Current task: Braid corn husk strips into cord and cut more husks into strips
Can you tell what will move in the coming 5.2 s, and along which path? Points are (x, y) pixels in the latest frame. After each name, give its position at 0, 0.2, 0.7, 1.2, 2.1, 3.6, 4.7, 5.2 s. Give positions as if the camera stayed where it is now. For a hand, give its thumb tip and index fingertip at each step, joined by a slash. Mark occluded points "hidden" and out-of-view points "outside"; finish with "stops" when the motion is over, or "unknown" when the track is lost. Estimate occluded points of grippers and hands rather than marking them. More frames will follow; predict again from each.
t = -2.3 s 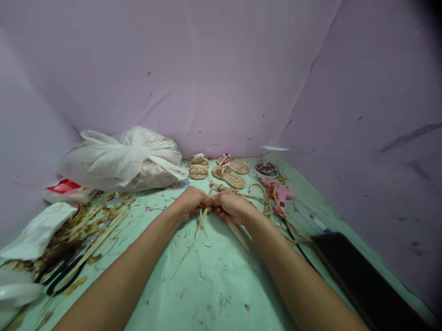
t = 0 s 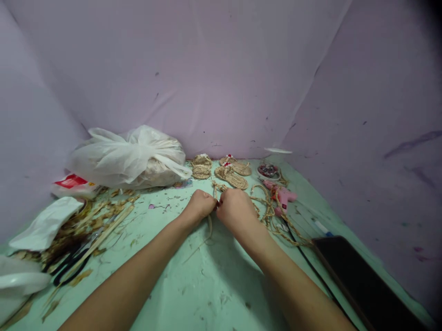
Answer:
braided corn husk cord: (215, 198) (215, 200) (214, 201) (215, 201) (216, 201) (215, 202) (216, 188) (213, 201)
left hand: (214, 205)/(209, 206) (214, 206)/(211, 204) (216, 207)/(216, 206) (216, 206)/(216, 205) (217, 206)/(216, 206) (217, 205)/(212, 205) (218, 215)/(218, 214) (209, 192)/(210, 194)

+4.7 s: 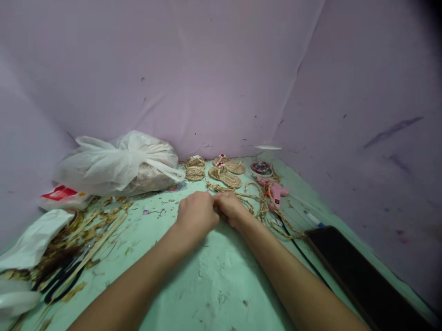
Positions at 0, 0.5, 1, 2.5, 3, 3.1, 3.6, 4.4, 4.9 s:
braided corn husk cord: (209, 189) (206, 202) (207, 202) stops
left hand: (213, 216)/(212, 215) (202, 194)/(203, 196) unknown
right hand: (210, 204)/(212, 206) (212, 204)/(212, 209) (210, 205)/(211, 210) (208, 214)/(208, 215) (212, 207)/(213, 210) (213, 207)/(214, 210) (215, 206)/(212, 208) (211, 202)/(213, 200) (209, 201)/(211, 201)

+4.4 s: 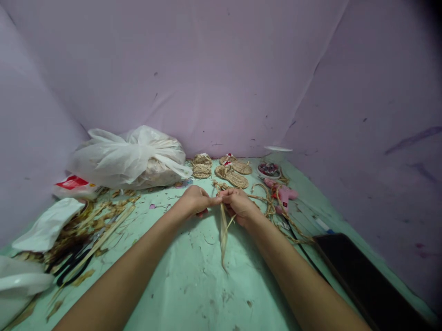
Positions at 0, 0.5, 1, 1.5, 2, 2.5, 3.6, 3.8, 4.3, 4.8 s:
left hand: (221, 198)/(211, 200) (217, 202)/(216, 203) (216, 204)/(213, 203) (216, 205)/(212, 205) (213, 205)/(205, 202) (216, 205)/(212, 206) (222, 216)/(219, 217) (211, 201)/(211, 204) (212, 207)/(210, 211) (213, 210)/(211, 208)
right hand: (218, 200)/(220, 198) (216, 199)/(218, 199) (217, 207)/(217, 203) (219, 207)/(219, 206) (218, 212)/(216, 214) unknown

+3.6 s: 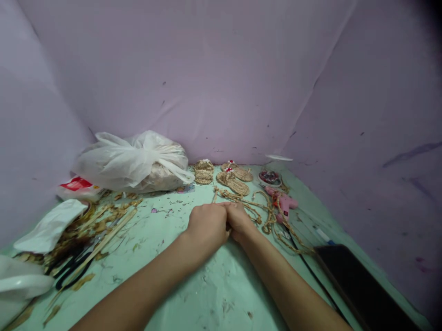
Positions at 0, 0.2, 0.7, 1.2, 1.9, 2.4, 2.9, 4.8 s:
braided corn husk cord: (215, 198) (215, 205) (215, 202) (216, 205) (214, 207) (214, 208) (215, 200) hidden
left hand: (223, 223)/(221, 224) (213, 207)/(213, 210) (213, 214)/(211, 217) (215, 216)/(212, 214) (214, 216)/(211, 214) (210, 219)/(212, 222) (225, 233)/(226, 229) unknown
right hand: (218, 212)/(216, 210) (217, 213)/(217, 214) (218, 213)/(214, 216) (222, 219)/(220, 222) (233, 211)/(231, 217) (218, 217)/(218, 219) (220, 216)/(218, 214) (133, 218)/(140, 223)

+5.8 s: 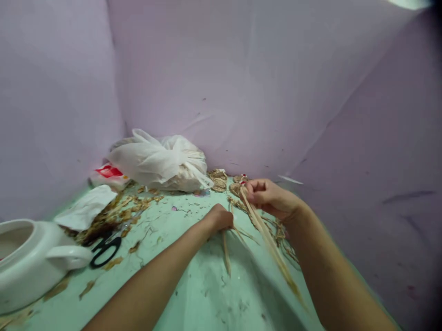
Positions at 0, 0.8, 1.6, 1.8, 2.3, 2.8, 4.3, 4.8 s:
long corn husk strip: (269, 243) (264, 242) (256, 240) (254, 247) (221, 265) (221, 258) (222, 258) (218, 259)
left hand: (235, 217)/(231, 217) (235, 223)/(234, 225) (237, 225)/(235, 226) (234, 225)/(234, 226) (235, 225)/(231, 227) (238, 221)/(233, 221) (234, 212)/(233, 215) (235, 225)/(233, 229)
right hand: (245, 202)/(252, 200) (245, 225)/(245, 226) (239, 228)/(241, 228) (238, 229)/(239, 230) (242, 230)/(236, 229) (240, 221)/(240, 222) (237, 222)/(238, 226) (234, 224)/(233, 230)

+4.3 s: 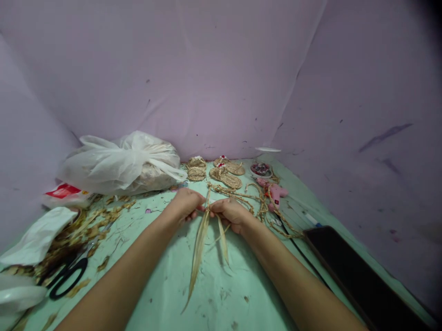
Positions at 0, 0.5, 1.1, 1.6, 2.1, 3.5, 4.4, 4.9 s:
long corn husk strip: (198, 252) (195, 253) (188, 248) (186, 251) (185, 253) (217, 260) (231, 269) hidden
left hand: (205, 201)/(206, 204) (211, 213)/(208, 218) (210, 216)/(210, 217) (206, 216)/(205, 215) (207, 215)/(205, 217) (207, 206)/(208, 208) (210, 217)/(208, 214) (211, 215)/(210, 215)
right hand: (211, 210)/(212, 214) (210, 213)/(211, 219) (218, 213)/(217, 216) (209, 225)/(209, 224) (210, 214)/(212, 218) (208, 211)/(207, 212) (218, 222)/(217, 218) unknown

